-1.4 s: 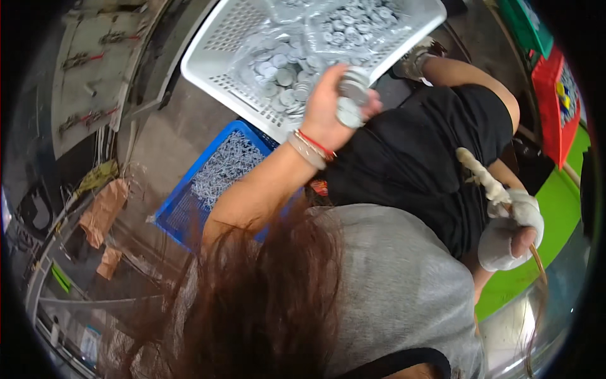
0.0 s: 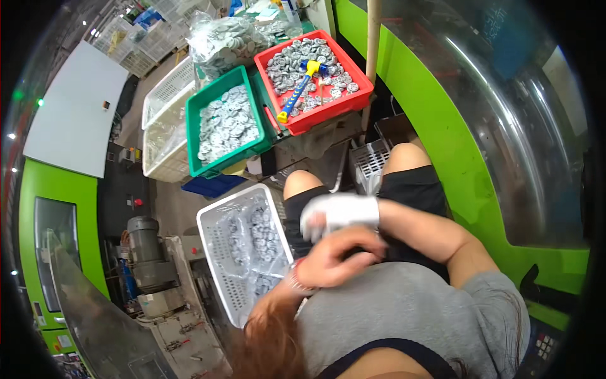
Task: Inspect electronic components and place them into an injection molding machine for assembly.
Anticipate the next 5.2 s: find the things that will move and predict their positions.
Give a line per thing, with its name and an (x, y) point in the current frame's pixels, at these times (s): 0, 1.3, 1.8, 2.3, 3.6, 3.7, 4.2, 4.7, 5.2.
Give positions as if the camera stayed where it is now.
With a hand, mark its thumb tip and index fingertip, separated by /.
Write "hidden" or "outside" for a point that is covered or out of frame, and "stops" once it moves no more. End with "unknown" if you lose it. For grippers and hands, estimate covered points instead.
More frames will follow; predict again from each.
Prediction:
green sliding machine door with black handle: (492, 133) (492, 133) (492, 133) (514, 160) (442, 53) (440, 51) hidden hidden hidden
handful of grey round components: hidden hidden hidden hidden hidden hidden (382, 135) (411, 181) (407, 174)
grey round component: hidden hidden hidden hidden hidden hidden (398, 115) (425, 148) (418, 141)
left hand: (368, 257)/(375, 248) (449, 348)/(453, 351) (443, 358)/(447, 364) (362, 121)/(362, 117) (350, 91)/(347, 91) (336, 80)/(336, 85) (378, 95)/(402, 117) (418, 137)/(434, 134) (409, 131)/(418, 113)
right hand: (316, 211)/(315, 216) (388, 271)/(394, 285) (413, 280)/(420, 282) (553, 294)/(558, 270) (413, 10)/outside (411, 8)/outside (410, 116)/(402, 101) (436, 144)/(422, 142) (428, 150)/(419, 129)

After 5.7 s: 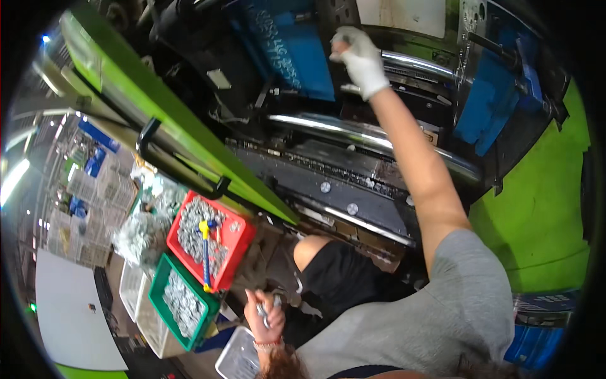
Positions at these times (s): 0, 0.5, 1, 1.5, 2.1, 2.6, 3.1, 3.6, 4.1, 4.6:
handful of grey round components: (264, 315) (264, 312) (264, 307) (268, 309) (272, 261) (270, 259) (276, 254) (266, 301) (267, 300) (271, 303)
grey round component: (343, 41) (336, 8) (334, 5) (335, 7) hidden hidden hidden hidden hidden hidden
grey round component: hidden hidden hidden hidden (264, 246) (264, 234) (266, 211) (342, 24) stops
left hand: (245, 295)/(260, 297) (250, 291)/(264, 296) (252, 284)/(266, 290) (255, 287)/(267, 291) (227, 232)/(263, 224) (241, 235)/(271, 233) (257, 239)/(270, 236) (252, 283)/(259, 281) (253, 281)/(260, 279) (258, 281)/(266, 281)
right hand: (330, 49)/(332, 38) (333, 6)/(333, 2) (331, 5)/(332, 3) (334, 12)/(336, 4) (277, 245)/(257, 236) (276, 239)/(256, 230) (275, 208)/(261, 189) (340, 29)/(341, 20) stops

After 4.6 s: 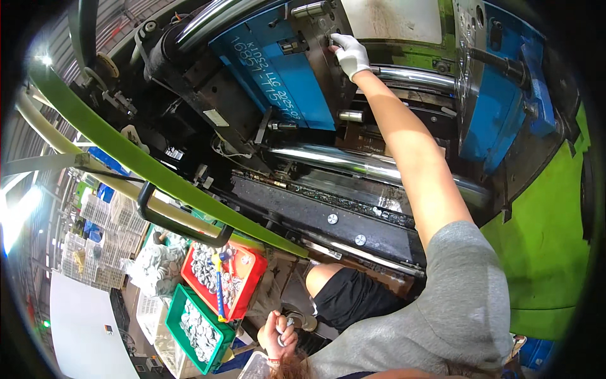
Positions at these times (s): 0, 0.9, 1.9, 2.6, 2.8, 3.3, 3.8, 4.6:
handful of grey round components: (283, 334) (282, 309) (273, 317) (275, 311) (285, 319) (283, 323) (285, 323) (283, 332)
grey round component: hidden hidden (264, 289) (279, 179) (351, 69) (343, 60) (338, 58) (337, 59)
left hand: (270, 314)/(278, 314) (262, 289)/(269, 295) (252, 290)/(267, 288) (262, 287)/(270, 288) (274, 306)/(279, 313) (273, 309)/(278, 320) (276, 308)/(281, 321) (272, 317)/(278, 327)
right hand: (336, 46)/(334, 35) (300, 101)/(298, 97) (275, 280)/(254, 285) (293, 184)/(286, 170) (347, 70)/(348, 64) (339, 64)/(341, 56) (336, 62)/(339, 56) (335, 60)/(341, 53)

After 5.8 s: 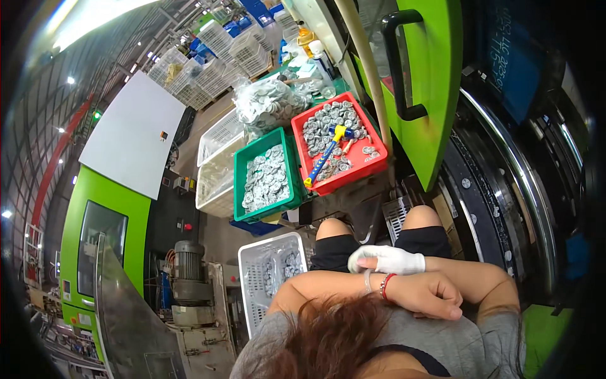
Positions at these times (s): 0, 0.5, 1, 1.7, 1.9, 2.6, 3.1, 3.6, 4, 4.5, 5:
left hand: (452, 319)/(427, 311) (450, 321)/(427, 313) (453, 325)/(428, 317) (452, 362)/(443, 357) (454, 357)/(443, 359) (460, 346)/(453, 350) (457, 342)/(451, 346) (455, 345)/(449, 347) (453, 343)/(446, 344) (455, 346)/(447, 347) (353, 192)/(370, 192)
right hand: (357, 261)/(354, 270) (371, 256)/(360, 257) (372, 265)/(363, 282) (359, 290)/(368, 287) (368, 299)/(371, 291) (352, 280)/(350, 278) (359, 285)/(356, 280) (361, 287)/(359, 283) (365, 289)/(358, 282) (361, 287)/(356, 282) (397, 204)/(394, 197)

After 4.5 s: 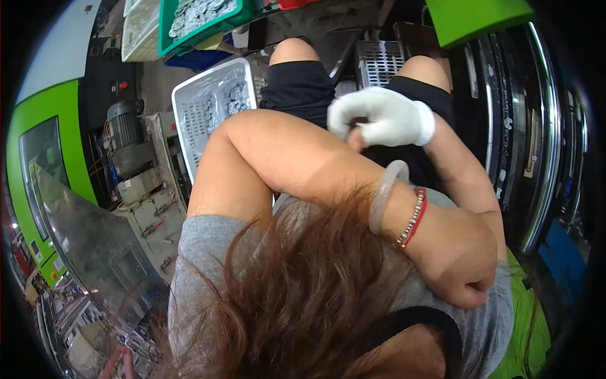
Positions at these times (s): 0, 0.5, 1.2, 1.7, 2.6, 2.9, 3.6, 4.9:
grey round component: hidden (376, 20) (442, 34) (530, 45) hidden hidden hidden hidden
left hand: (473, 302)/(456, 288) outside (431, 27)/(432, 48) (431, 28)/(449, 42) (325, 46)/(320, 60) (332, 43)/(327, 57) (332, 47)/(326, 59) outside
right hand: (351, 150)/(341, 140) (448, 40)/(436, 27) (457, 47)/(450, 13) (538, 66)/(540, 45) unknown

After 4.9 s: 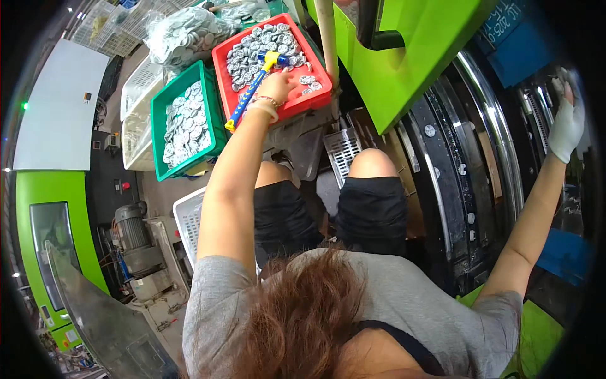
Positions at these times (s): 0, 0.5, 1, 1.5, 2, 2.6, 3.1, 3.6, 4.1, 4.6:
grey round component: hidden hidden (347, 113) (371, 156) hidden hidden hidden hidden hidden hidden
grey round component: hidden hidden (326, 151) (344, 182) (296, 199) (302, 188) (300, 190) (302, 189) (305, 191) (335, 178)
left hand: (291, 85)/(290, 80) (298, 81)/(296, 83) (328, 116)/(344, 123) (354, 156)/(369, 161) (304, 181)/(305, 183) (308, 172)/(310, 175) (304, 174)/(306, 177) (306, 173)/(308, 176) (309, 175)/(311, 176) (337, 166)/(339, 155)

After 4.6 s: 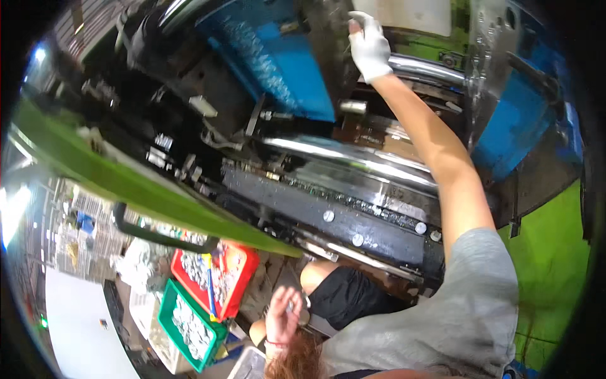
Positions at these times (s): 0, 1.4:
grey round component: (290, 307) (355, 43)
left hand: (283, 300)/(282, 291) (171, 246)/(157, 238)
right hand: (341, 31)/(342, 19) (350, 53)/(352, 40)

